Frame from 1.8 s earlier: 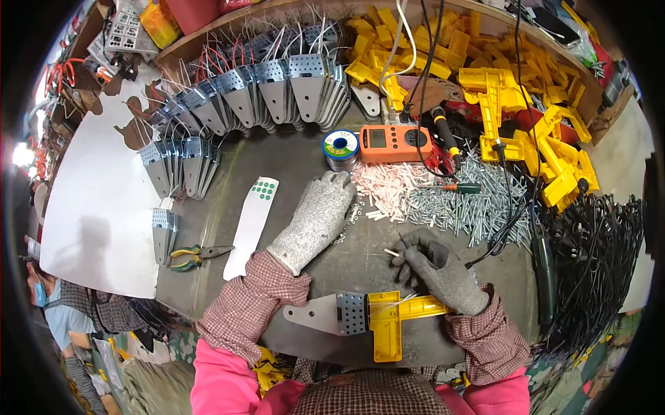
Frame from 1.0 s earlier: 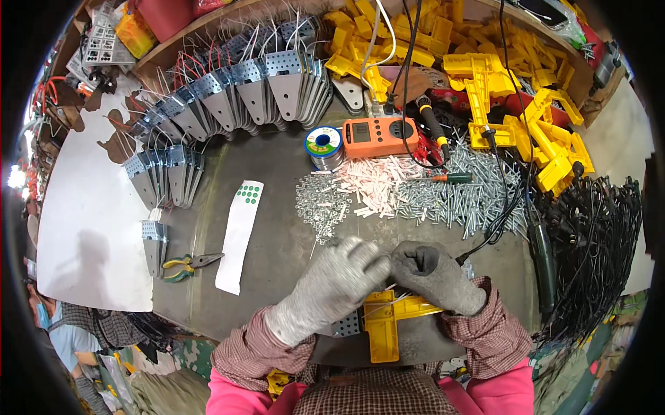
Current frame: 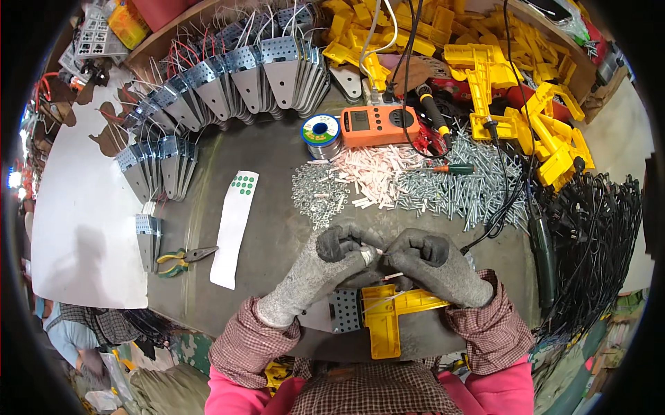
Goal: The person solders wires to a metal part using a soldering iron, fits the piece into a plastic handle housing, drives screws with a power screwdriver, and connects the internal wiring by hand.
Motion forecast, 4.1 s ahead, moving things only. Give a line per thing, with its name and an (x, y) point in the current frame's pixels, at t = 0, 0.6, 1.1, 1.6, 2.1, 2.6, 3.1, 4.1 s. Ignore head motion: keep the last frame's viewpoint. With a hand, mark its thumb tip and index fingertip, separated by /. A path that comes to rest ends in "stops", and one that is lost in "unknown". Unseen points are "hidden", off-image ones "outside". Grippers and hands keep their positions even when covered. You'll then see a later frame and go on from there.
small white insulating sleeve: (393, 276) (394, 270) (385, 272) (389, 276) (385, 256) (381, 237) hidden hidden
small white insulating sleeve: (378, 251) hidden hidden hidden hidden (404, 230) (428, 225) hidden
left hand: (373, 251)/(375, 243) (377, 262)/(381, 249) (377, 257)/(381, 247) (380, 265)/(385, 254) (386, 269)/(392, 258) (359, 236)/(359, 222) (381, 195)/(389, 192) (379, 274)/(407, 261)
right hand: (393, 256)/(391, 263) (396, 253)/(394, 258) (394, 260)/(380, 228) (395, 265)/(383, 225) (402, 263)/(391, 224) (405, 239)/(398, 245) (423, 236)/(421, 234) (434, 194)/(423, 206)

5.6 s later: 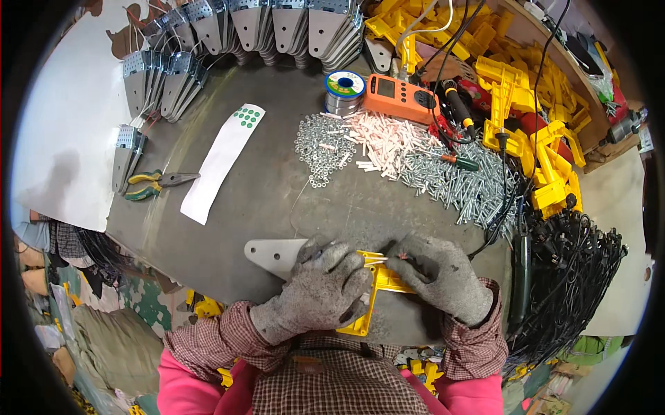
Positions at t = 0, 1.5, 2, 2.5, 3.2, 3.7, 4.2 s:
left hand: (364, 295)/(363, 272) (389, 256)/(391, 240) (381, 260)/(395, 257) (388, 265)/(406, 222) (388, 271)/(425, 220) (384, 275)/(432, 245) (382, 268)/(420, 226)
right hand: (394, 266)/(394, 255) (405, 242)/(401, 237) (401, 254)/(401, 245) (401, 254)/(396, 252) (402, 257)/(405, 249) (392, 268)/(397, 251) (396, 263)/(401, 253)

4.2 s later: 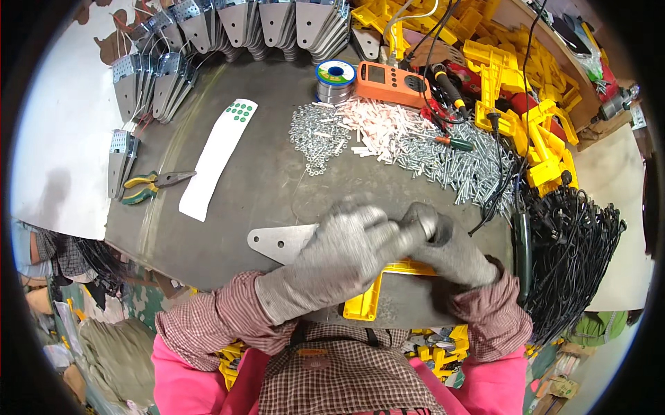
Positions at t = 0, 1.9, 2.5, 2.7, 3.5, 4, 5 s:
left hand: (383, 251)/(417, 206) (386, 264)/(391, 238) (389, 249)/(387, 238) (388, 248)/(387, 234) (388, 248)/(392, 226) (389, 245)/(393, 224) (377, 237)/(387, 218)
right hand: (397, 246)/(400, 236) (436, 234)/(422, 228) (409, 226)/(400, 223) (406, 234)/(402, 227) (400, 241)/(397, 233) (401, 247)/(400, 238) (398, 241)/(394, 222)

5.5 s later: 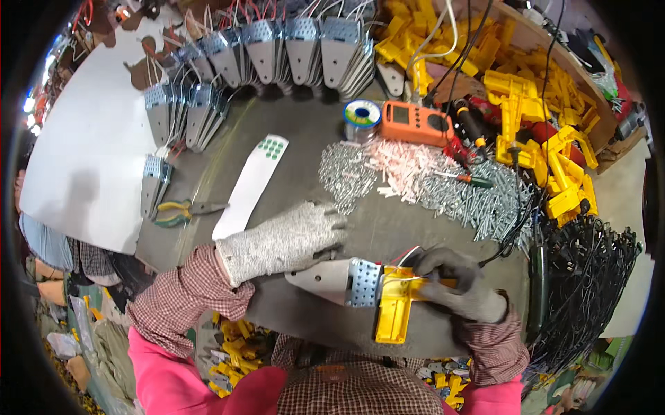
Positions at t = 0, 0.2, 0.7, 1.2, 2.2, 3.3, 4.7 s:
black power cord: (510, 239) (462, 274) (462, 274) (462, 274) (462, 274) (462, 274) (522, 245)
black and yellow soldering iron: (470, 126) (470, 126) (515, 177) (468, 197) (474, 193) (466, 205) (473, 124)
strand of solder wire: hidden (371, 209) (399, 240) (414, 253) (409, 247) (414, 274) (327, 210)
left hand: (334, 252)/(337, 243) (368, 226)/(374, 216) (379, 233)/(393, 236) (394, 245)/(410, 244) (394, 240)/(408, 239) (402, 270)/(425, 254) (426, 279)/(431, 261)
right hand: (431, 276)/(430, 268) (487, 188)/(490, 167) (537, 140)/(521, 143) (488, 157)/(474, 167) (495, 154)/(482, 160) (484, 159)/(468, 170) (446, 278)/(445, 264)

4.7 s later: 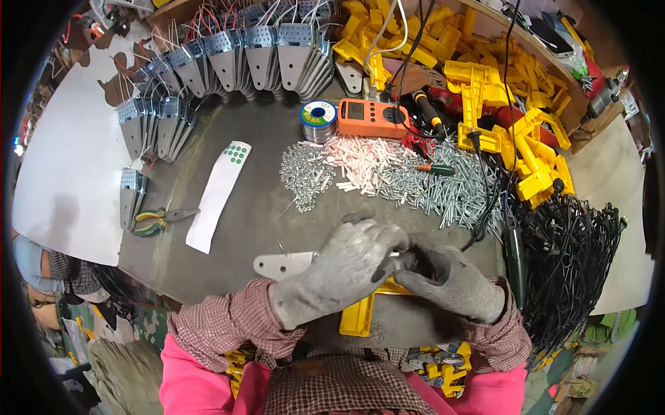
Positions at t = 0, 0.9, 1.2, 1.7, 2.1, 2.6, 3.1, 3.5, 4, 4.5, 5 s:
yellow plastic handle housing: (366, 299) (383, 288) (377, 289) (376, 291) (360, 269) (367, 262) (369, 265) (351, 317) (359, 264) (351, 294) (361, 272)
perforated metal heating plate: (285, 266) (301, 255) (294, 253) (290, 251) (274, 243) (281, 257) (291, 258) (277, 251) (280, 257) (272, 249) (290, 252)
black power cord: (482, 225) (480, 229) (483, 228) (486, 228) (445, 205) (445, 205) (445, 205) (469, 219) (485, 229) (465, 225) (460, 234)
green and orange screwdriver: (435, 169) (435, 169) (435, 169) (435, 169) (435, 169) (419, 236) (399, 256) (419, 205) (436, 152) stops
left hand: (390, 267)/(393, 249) (361, 299)/(374, 278) (359, 295)/(372, 275) (356, 297)/(365, 274) (340, 304)/(351, 279) (352, 298)/(355, 269) (357, 307)/(363, 284) (463, 247)/(463, 189) (342, 311)/(345, 280) (383, 269)/(377, 244) (343, 304)/(350, 291)
right hand: (411, 265)/(409, 251) (401, 245)/(406, 244) (397, 249)/(402, 244) (393, 255)/(398, 246) (451, 181)/(453, 166) (418, 248)/(419, 235) (366, 258)/(385, 242) (360, 253)/(367, 242) (439, 257)/(446, 241) (430, 274)/(425, 257) (434, 280)/(428, 262)

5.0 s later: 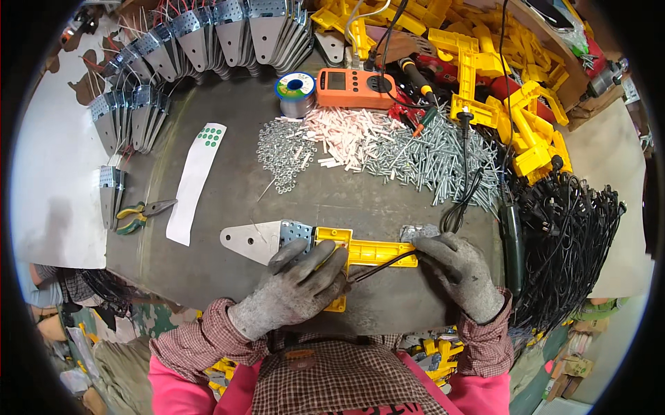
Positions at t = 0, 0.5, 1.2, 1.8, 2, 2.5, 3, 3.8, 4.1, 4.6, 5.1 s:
yellow plastic handle housing: (347, 255) (344, 250) (342, 242) (347, 247) (350, 252) (344, 255) (339, 255) (335, 241) (338, 249) (344, 243) (344, 243)
perforated metal heating plate: (269, 240) (264, 245) (258, 244) (253, 246) (254, 248) (249, 248) (265, 250) (266, 250) (273, 254) (265, 242) (265, 242)
left hand: (331, 290)/(336, 276) (333, 285)/(342, 264) (338, 297)/(349, 267) (336, 261)/(345, 228) (338, 263)/(348, 228) (328, 270)/(334, 245) (337, 304)/(339, 268) (331, 304)/(338, 264) (337, 307)/(339, 267) (338, 300)/(338, 272) (336, 300)/(341, 275)
right hand: (427, 262)/(420, 243) (410, 263)/(403, 245) (370, 265)/(348, 252) (368, 263)/(355, 250) (365, 264)/(355, 246) (361, 266)/(342, 242) (362, 266)/(342, 241) (358, 263)/(331, 239) (359, 268)/(338, 251) (446, 43)/(442, 38) (387, 26)/(398, 25)

